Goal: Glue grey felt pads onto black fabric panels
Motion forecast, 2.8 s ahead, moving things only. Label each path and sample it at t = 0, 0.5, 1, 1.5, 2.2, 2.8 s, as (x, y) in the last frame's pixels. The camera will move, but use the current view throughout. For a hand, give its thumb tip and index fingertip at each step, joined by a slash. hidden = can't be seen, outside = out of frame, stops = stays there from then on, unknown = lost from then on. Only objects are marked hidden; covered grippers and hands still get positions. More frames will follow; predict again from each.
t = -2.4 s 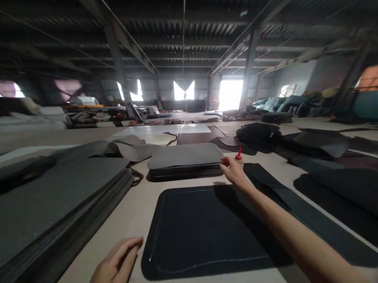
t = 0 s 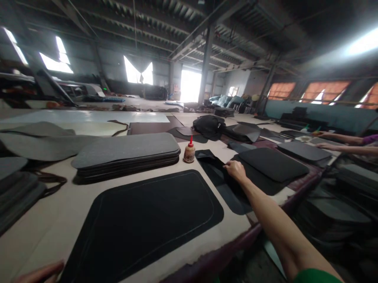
black fabric strip: (220, 171) (221, 170) (254, 164) (261, 194) (207, 245) (164, 221)
right hand: (223, 166)/(226, 166) (227, 164)/(226, 164) (264, 145)/(259, 147) (265, 163)/(265, 167) outside/(219, 257) (219, 197)/(220, 192)

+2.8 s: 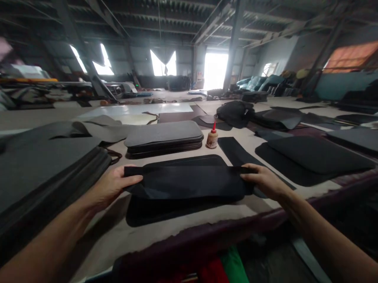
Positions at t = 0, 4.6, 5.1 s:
black fabric strip: (190, 182) hidden (169, 206)

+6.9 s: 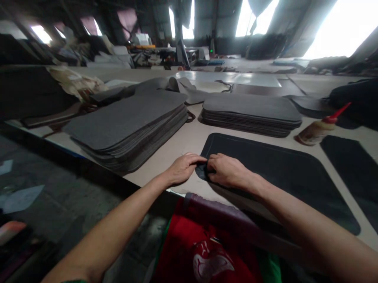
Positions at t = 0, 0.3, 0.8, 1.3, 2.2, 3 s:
black fabric strip: (260, 200) (261, 202) (255, 199) (249, 191) (251, 186) (251, 186)
left hand: (197, 164)/(208, 162) (196, 165)/(207, 163) (203, 169)/(208, 167) (200, 163)/(208, 164) (214, 169)/(214, 164) (230, 188)/(240, 178)
right hand: (212, 173)/(212, 175) (212, 169)/(211, 173) (212, 168)/(211, 170) (210, 167)/(211, 167) unknown

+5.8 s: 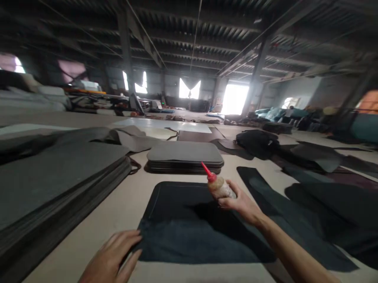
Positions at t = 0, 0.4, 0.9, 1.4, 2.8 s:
glue bottle with red nozzle: (220, 187) (193, 220) (167, 236) (162, 232) (223, 225)
left hand: (137, 250)/(142, 238) (139, 254)/(141, 234) (140, 257)/(143, 229) (140, 257)/(143, 241) (142, 254)/(143, 239)
right hand: (220, 201)/(219, 186) (200, 225)/(202, 210) (175, 236)/(174, 224) (169, 230)/(169, 222) (226, 221)/(226, 218)

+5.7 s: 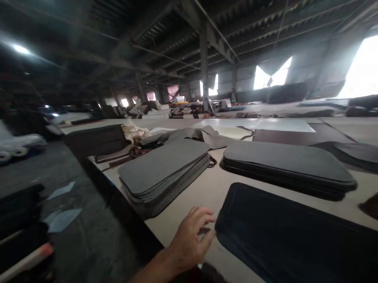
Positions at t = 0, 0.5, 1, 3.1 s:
grey felt pad: (165, 161) (169, 159) (163, 155) (259, 193)
left hand: (211, 228)/(216, 221) (160, 182)/(158, 178) (152, 168)/(155, 173) (213, 191)/(209, 187)

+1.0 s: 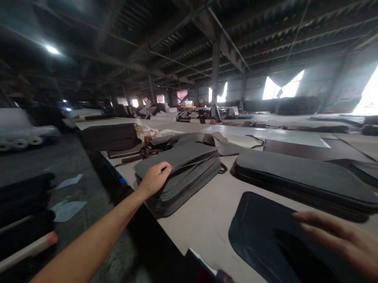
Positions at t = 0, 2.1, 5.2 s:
grey felt pad: (177, 156) (272, 204) (294, 255)
left hand: (172, 168)/(173, 173) (229, 196)/(224, 192) (243, 218)/(229, 212)

